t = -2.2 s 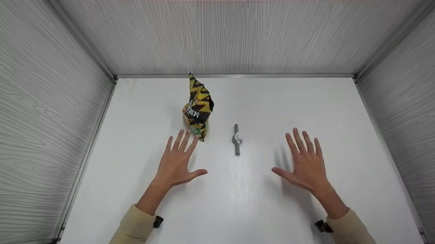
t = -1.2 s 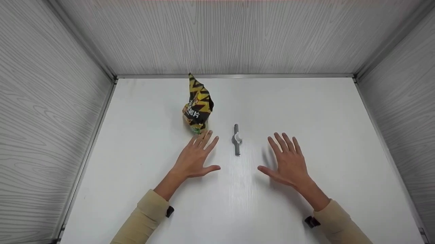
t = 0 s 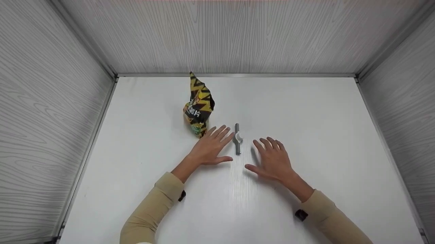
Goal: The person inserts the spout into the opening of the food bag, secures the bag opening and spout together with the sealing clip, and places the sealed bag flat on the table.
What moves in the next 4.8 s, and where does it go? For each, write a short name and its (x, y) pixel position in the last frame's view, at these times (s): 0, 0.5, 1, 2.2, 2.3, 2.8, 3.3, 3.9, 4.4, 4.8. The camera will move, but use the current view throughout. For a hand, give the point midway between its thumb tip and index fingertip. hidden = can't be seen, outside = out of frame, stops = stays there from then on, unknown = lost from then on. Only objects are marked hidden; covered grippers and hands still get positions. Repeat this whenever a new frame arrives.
gray hinged sealing clip: (237, 140) (237, 140) (237, 142) (238, 143) (238, 143) (239, 143) (239, 144) (240, 146) stops
left hand: (230, 143) (234, 138) (234, 132) (236, 134) (236, 134) (236, 135) (236, 138) stops

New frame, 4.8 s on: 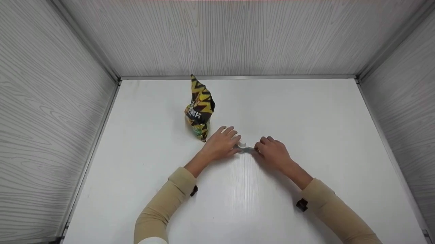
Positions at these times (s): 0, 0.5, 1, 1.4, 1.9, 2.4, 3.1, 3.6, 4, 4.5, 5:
white plastic spout: (242, 144) (243, 145) (244, 146) (244, 148) (243, 149) (242, 151) (240, 152) stops
left hand: (237, 140) (241, 140) (240, 142) (240, 144) (241, 145) (240, 147) stops

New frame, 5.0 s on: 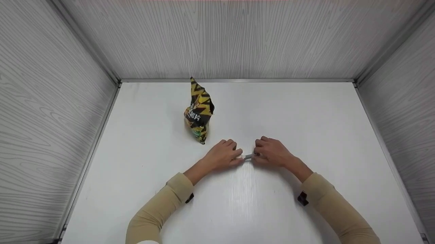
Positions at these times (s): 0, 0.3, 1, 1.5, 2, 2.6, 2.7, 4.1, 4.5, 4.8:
white plastic spout: (240, 157) (240, 157) (241, 157) (240, 158) (240, 158) (240, 158) (239, 157) (229, 156) (225, 155) (222, 154)
left hand: (237, 153) (237, 153) (237, 154) (237, 154) (237, 155) (236, 154) (236, 154) (228, 152) (224, 151) (222, 150)
right hand: (253, 153) (252, 153) (253, 153) (253, 154) (254, 156) (255, 159) (255, 159) (258, 161) stops

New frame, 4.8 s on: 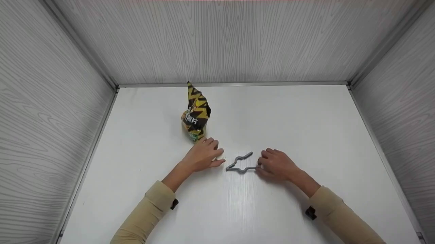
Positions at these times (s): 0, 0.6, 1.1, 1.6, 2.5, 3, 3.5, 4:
white plastic spout: (220, 157) (216, 157) (213, 157) stops
left hand: (219, 153) (216, 153) (212, 153) stops
right hand: (256, 164) (255, 164) (250, 154) (243, 137) (225, 109) (217, 101) (209, 97) (205, 97)

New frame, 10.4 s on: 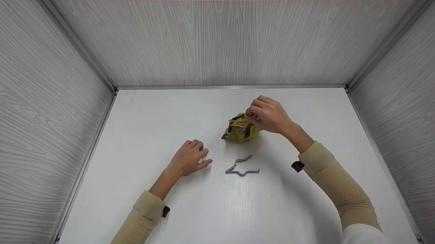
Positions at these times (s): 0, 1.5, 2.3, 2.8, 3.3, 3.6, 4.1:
white plastic spout: (206, 157) (209, 151) (212, 143) (213, 137) (215, 132) (217, 128) (220, 121)
left hand: (205, 153) (207, 147) (209, 139) (211, 133) (212, 128) (214, 125) (217, 117)

